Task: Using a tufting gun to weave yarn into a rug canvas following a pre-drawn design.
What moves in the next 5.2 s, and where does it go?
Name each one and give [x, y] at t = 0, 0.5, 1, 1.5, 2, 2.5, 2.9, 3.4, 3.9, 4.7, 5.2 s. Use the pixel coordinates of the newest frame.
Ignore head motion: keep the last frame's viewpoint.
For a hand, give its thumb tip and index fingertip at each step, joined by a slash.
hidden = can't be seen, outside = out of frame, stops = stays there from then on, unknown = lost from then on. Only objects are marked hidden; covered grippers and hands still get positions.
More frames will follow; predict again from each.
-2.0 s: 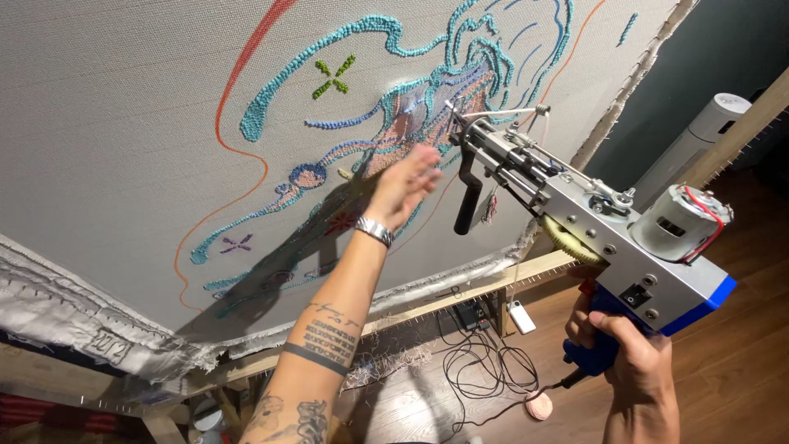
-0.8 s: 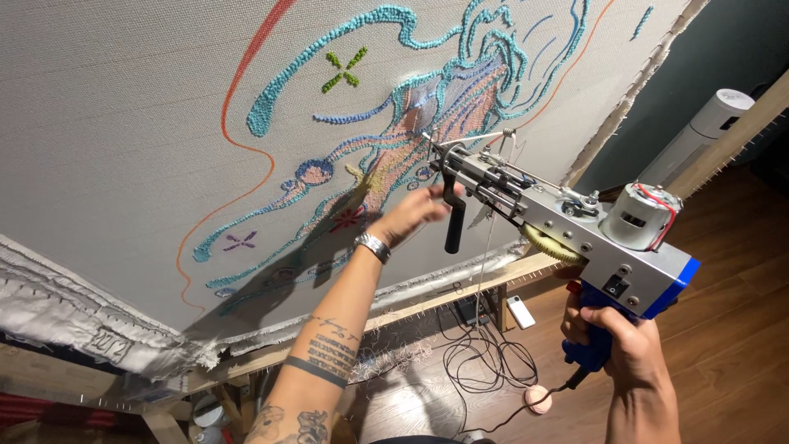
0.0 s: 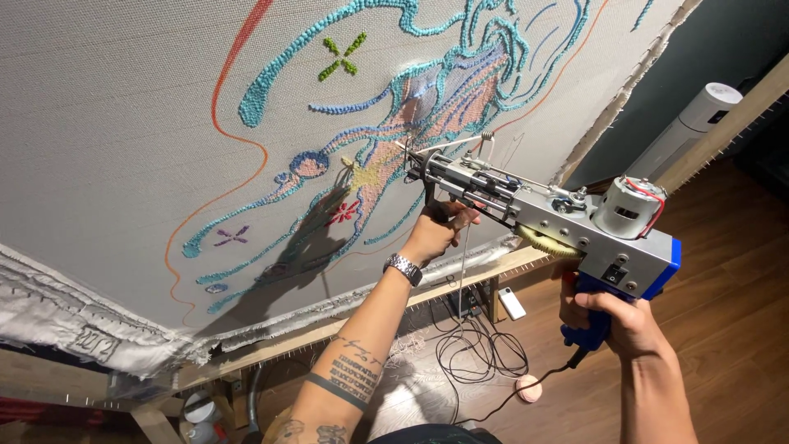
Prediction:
silver and blue tufting gun: [558, 231] [561, 229] [563, 226] [565, 227] [573, 226] [552, 214] [548, 211] [503, 205] [484, 206] [484, 204] [488, 198]
left hand: [472, 212]/[476, 217] [472, 211]/[478, 215] [472, 213]/[479, 213] [478, 210]/[476, 211] [490, 220]/[487, 224] [482, 198]/[478, 194] [478, 194]/[474, 192] [450, 180]/[444, 179] [391, 161]/[379, 167] [389, 144]/[369, 142] [387, 138]/[371, 132]
right hand: [583, 303]/[563, 278] [585, 301]/[565, 276] [585, 295]/[565, 276] [587, 296]/[575, 281] [596, 302]/[579, 286] [553, 283]/[553, 287] [551, 283]/[550, 280] [509, 267]/[507, 267] [476, 274]/[478, 274] [477, 274]/[479, 263] [481, 270]/[486, 250]

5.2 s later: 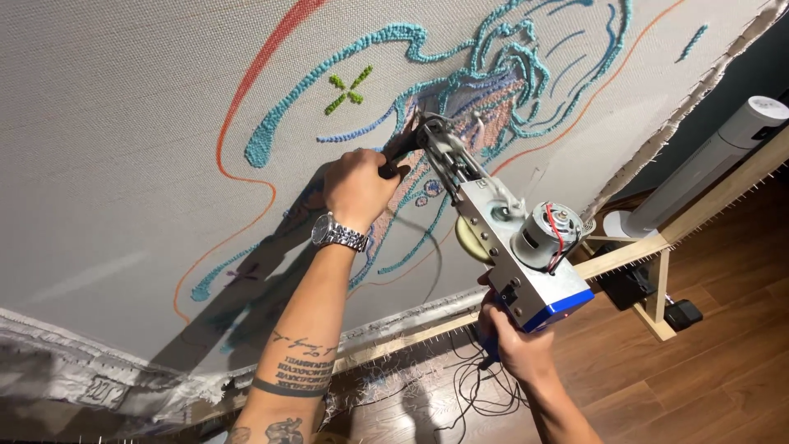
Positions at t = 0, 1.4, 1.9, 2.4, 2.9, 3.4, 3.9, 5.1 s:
silver and blue tufting gun: [501, 237] [587, 273] [605, 280] [566, 273] [568, 273] [597, 278] [596, 278] [530, 257]
left hand: [395, 172]/[379, 165] [496, 222]/[479, 232] [509, 239]/[514, 245] [487, 248]/[491, 253] [488, 246]/[491, 251] [501, 248]/[503, 256] [505, 253]/[510, 257] [474, 227]/[470, 229]
right hand: [493, 312]/[499, 289] [590, 369]/[583, 334] [608, 380]/[593, 332] [572, 365]/[561, 329] [576, 363]/[566, 332] [621, 371]/[592, 335] [615, 371]/[601, 341] [537, 345]/[550, 318]

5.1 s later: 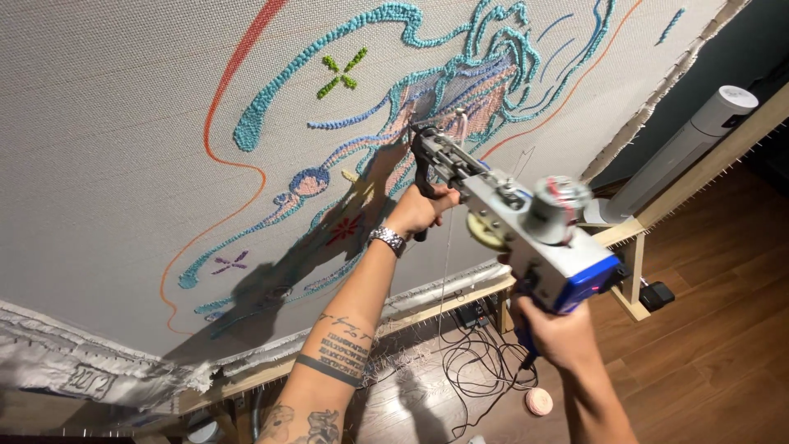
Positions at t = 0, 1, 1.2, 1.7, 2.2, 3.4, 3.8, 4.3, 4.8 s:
silver and blue tufting gun: [512, 224] [495, 215] [494, 216] [497, 213] [503, 209] [585, 237] [603, 235] [557, 240] [550, 239]
left hand: [458, 198]/[454, 202] [423, 172]/[410, 182] [422, 170]/[413, 178] [420, 167]/[415, 172] [426, 156]/[419, 163] [497, 205]/[495, 210] [504, 199]/[500, 203] [483, 228]/[478, 231] [481, 233]/[477, 235]
right hand: [519, 305]/[531, 281] [488, 287]/[485, 274] [490, 289]/[484, 283] [493, 287]/[492, 267] [499, 286]/[499, 262] [592, 332]/[582, 298] [604, 336]/[585, 292] [569, 329]/[556, 297] [564, 328]/[554, 297]

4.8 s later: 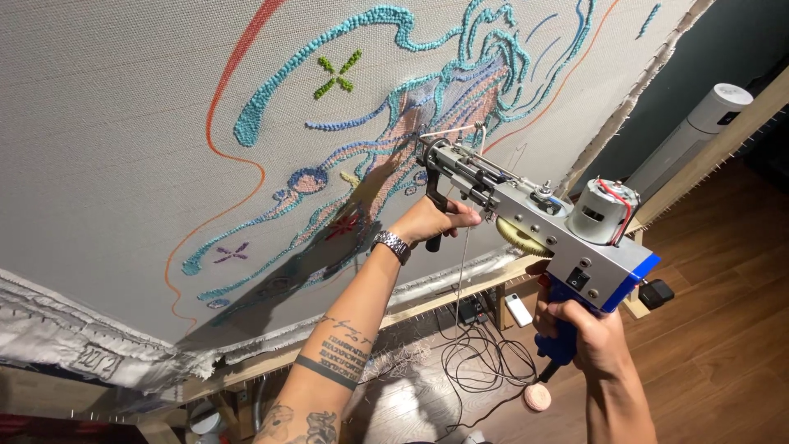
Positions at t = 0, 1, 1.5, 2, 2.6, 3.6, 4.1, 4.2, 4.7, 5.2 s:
silver and blue tufting gun: [542, 226] [484, 210] [483, 210] [485, 211] [490, 205] [525, 205] [569, 219] [571, 220] [591, 216] [612, 216]
left hand: [475, 221]/[472, 224] [425, 175]/[412, 155] [411, 165]/[396, 177] [415, 157]/[399, 168] [418, 147]/[401, 160] [456, 166]/[456, 169] [485, 186]/[490, 194] [486, 185]/[492, 192] [500, 185]/[499, 190] [510, 179]/[499, 184]
right hand: [554, 310]/[546, 282] [485, 278]/[485, 272] [480, 280]/[480, 268] [484, 285]/[482, 279] [486, 281]/[481, 278] [524, 286]/[518, 246] [576, 312]/[568, 271] [577, 313]/[564, 270] [596, 315]/[593, 256] [609, 314]/[598, 287]

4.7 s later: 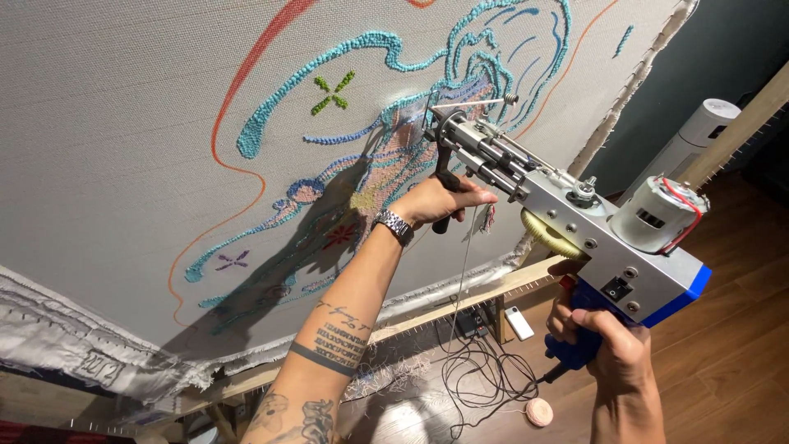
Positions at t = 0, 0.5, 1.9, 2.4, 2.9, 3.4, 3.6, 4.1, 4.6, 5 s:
silver and blue tufting gun: [574, 226] [593, 225] [584, 244] [573, 242] [538, 236] [512, 233] [499, 230] [474, 230] [478, 229] [479, 226]
left hand: [490, 199]/[489, 204] [499, 192]/[489, 198] [493, 227]/[501, 232] [487, 239]/[485, 243] [476, 224]/[475, 229] [458, 216]/[448, 216] [450, 210]/[447, 213] [414, 188]/[380, 199] [412, 181]/[390, 199] [410, 175]/[395, 190]
right hand: [582, 319]/[578, 263] [594, 318]/[584, 292] [601, 324]/[586, 290] [590, 321]/[570, 297] [556, 313]/[543, 287] [522, 309]/[514, 277] [511, 304]/[514, 287] [475, 300]/[476, 294] [476, 302]/[477, 284] [477, 301]/[477, 294]

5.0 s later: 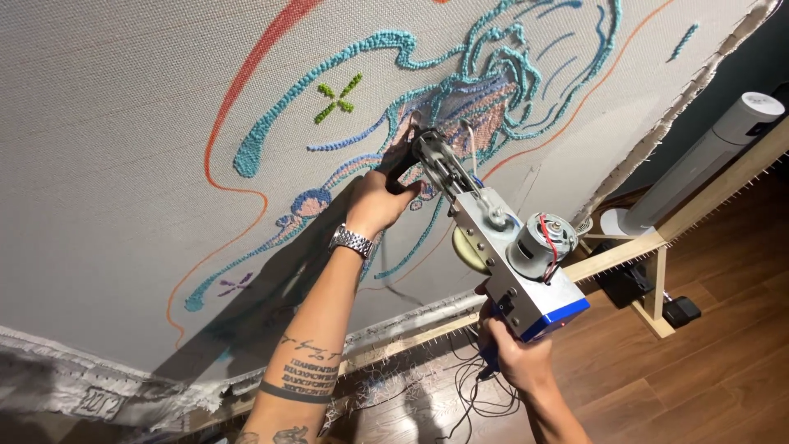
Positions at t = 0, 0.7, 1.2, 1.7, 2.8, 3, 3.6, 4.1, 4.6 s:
silver and blue tufting gun: [496, 243] [501, 240] [506, 239] [562, 255] [635, 287] [625, 289] [614, 295] [613, 298] [524, 268]
left hand: [420, 186]/[403, 201] [422, 177]/[399, 196] [426, 175]/[397, 189] [485, 220]/[488, 224] [428, 172]/[413, 177] [415, 171]/[411, 170] [426, 169]/[413, 163] [416, 202]/[415, 198] [438, 265]/[433, 256]
right hand: [492, 324]/[492, 316] [495, 320]/[491, 314] [500, 319]/[500, 298] [570, 355]/[566, 321] [636, 396]/[618, 350] [631, 401]/[608, 350] [619, 402]/[601, 356] [621, 405]/[601, 351] [572, 347]/[569, 332]

